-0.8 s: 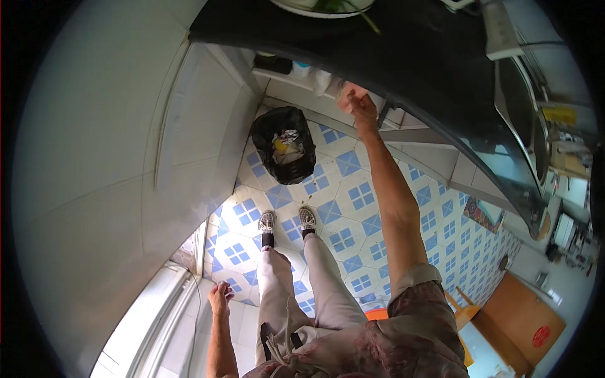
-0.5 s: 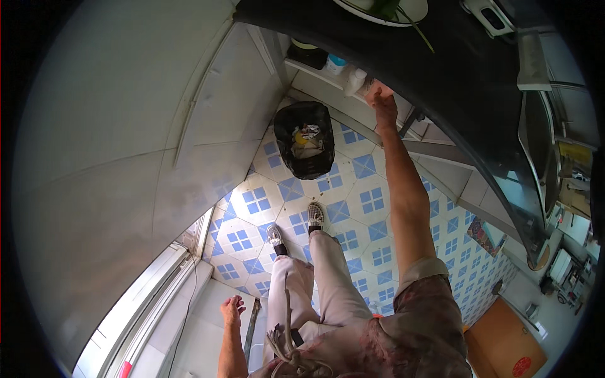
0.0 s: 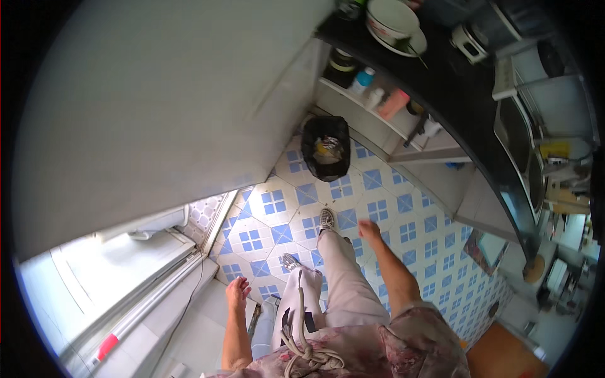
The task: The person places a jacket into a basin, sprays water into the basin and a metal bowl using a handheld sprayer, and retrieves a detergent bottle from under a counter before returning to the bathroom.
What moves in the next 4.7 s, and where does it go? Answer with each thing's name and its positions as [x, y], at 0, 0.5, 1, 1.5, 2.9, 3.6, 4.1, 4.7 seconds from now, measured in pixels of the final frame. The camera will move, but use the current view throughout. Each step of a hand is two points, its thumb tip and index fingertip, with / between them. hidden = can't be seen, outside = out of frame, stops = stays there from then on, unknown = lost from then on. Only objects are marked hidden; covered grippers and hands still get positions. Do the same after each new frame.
left hand: [239, 277]/[242, 279] [221, 298]/[224, 299] [208, 272]/[211, 271] [148, 212]/[153, 212] [123, 173]/[126, 176] [107, 127]/[108, 134] [113, 99]/[113, 107] [118, 103]/[118, 112]
right hand: [357, 222]/[358, 229] [352, 258]/[353, 255] [302, 241]/[303, 236] [195, 212]/[200, 208] [170, 138]/[182, 131] [145, 99]/[152, 99] [119, 82]/[126, 81] [104, 54]/[105, 53]

